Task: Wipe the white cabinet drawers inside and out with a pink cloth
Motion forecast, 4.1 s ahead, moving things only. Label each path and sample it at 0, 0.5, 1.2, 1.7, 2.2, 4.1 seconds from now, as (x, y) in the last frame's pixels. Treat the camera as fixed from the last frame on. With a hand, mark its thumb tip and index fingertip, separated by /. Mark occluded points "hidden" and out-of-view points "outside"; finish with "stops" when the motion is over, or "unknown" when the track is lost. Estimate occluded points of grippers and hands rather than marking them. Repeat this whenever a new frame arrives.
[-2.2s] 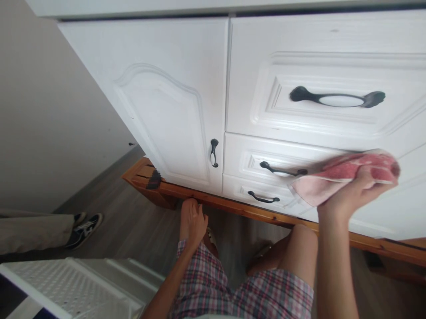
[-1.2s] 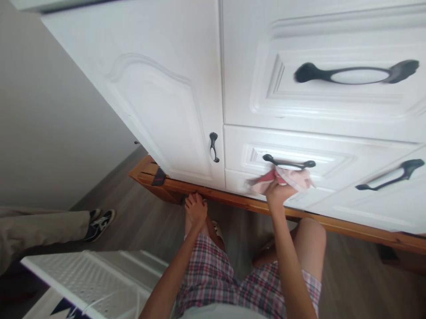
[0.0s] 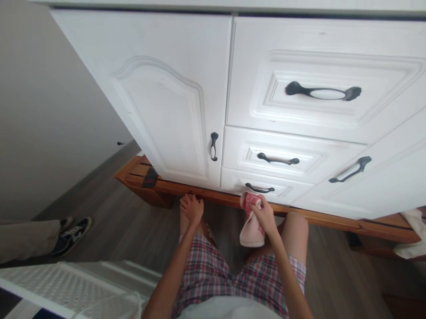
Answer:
pink cloth: (252, 220) (307, 295) (324, 256) (263, 206) hidden (273, 186)
white drawer with black handle: (261, 187) (261, 188) (262, 201) (258, 224) (260, 241) (270, 238)
left hand: (199, 200)/(195, 195) (258, 203)/(263, 190) (257, 213)/(263, 204) (258, 245)/(265, 232) (257, 266)/(265, 252) (259, 258)/(266, 249)
right hand: (250, 203)/(253, 198) (322, 281)/(317, 271) (327, 247)/(331, 234) (251, 193)/(247, 186) unknown

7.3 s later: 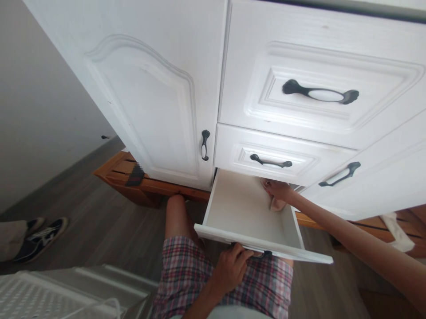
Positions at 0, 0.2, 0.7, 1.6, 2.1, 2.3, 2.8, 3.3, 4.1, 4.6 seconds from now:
pink cloth: (274, 196) (276, 218) (268, 229) (282, 198) (318, 238) (308, 222) (277, 192) (229, 179) (266, 201) (268, 186)
white drawer with black handle: (258, 245) (258, 245) (259, 246) (251, 221) (251, 192) stops
left hand: (241, 260)/(251, 254) (241, 259)/(251, 256) (243, 260)/(251, 255) (243, 237)/(250, 227) (243, 204)/(251, 196) (243, 201)/(251, 193) (217, 209)/(223, 200) (179, 215)/(176, 207) stops
right hand: (269, 197)/(263, 188) (281, 219)/(268, 209) (286, 241)/(270, 236) (286, 207)/(292, 189) (313, 237)/(326, 240) (303, 222)/(317, 224) (270, 191)/(280, 194) (217, 184)/(223, 176) (263, 204)/(260, 202) (260, 189)/(277, 186)

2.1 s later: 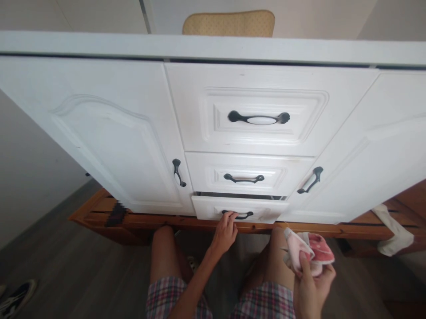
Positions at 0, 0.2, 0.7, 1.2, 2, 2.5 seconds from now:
pink cloth: (308, 251) (296, 234) (262, 207) (216, 200) (256, 217) (254, 201)
left hand: (232, 225)/(238, 215) (232, 221)/(238, 212) (205, 236)/(210, 224) (166, 251)/(163, 242) stops
right hand: (302, 252)/(318, 252) (290, 235)/(306, 234) (254, 207)/(266, 207) (204, 207)/(209, 197) (254, 221)/(252, 218) (246, 205)/(262, 200)

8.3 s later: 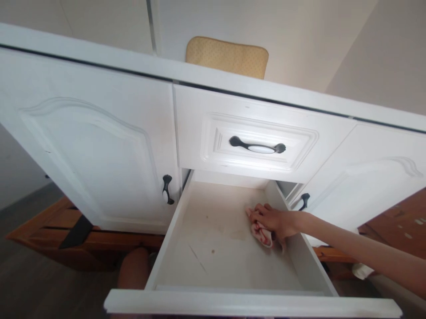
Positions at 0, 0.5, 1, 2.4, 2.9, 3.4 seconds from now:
pink cloth: (260, 230) (232, 240) (181, 258) (231, 188) (265, 209) (267, 265)

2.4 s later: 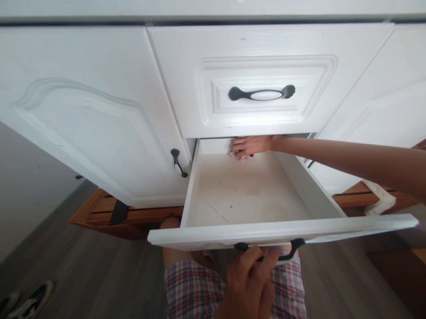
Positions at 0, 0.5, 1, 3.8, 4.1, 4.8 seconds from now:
pink cloth: (239, 154) (276, 166) (282, 209) hidden (327, 155) (207, 154)
white drawer with black handle: (270, 237) (273, 237) (274, 237) (246, 161) stops
left hand: (262, 276)/(271, 255) (263, 274)/(275, 254) (264, 271)/(276, 254) (241, 180)/(249, 165) (209, 209)/(217, 205) (182, 241)/(188, 241)
right hand: (245, 152)/(240, 158) (283, 167)/(274, 170) (288, 220)/(287, 218) unknown

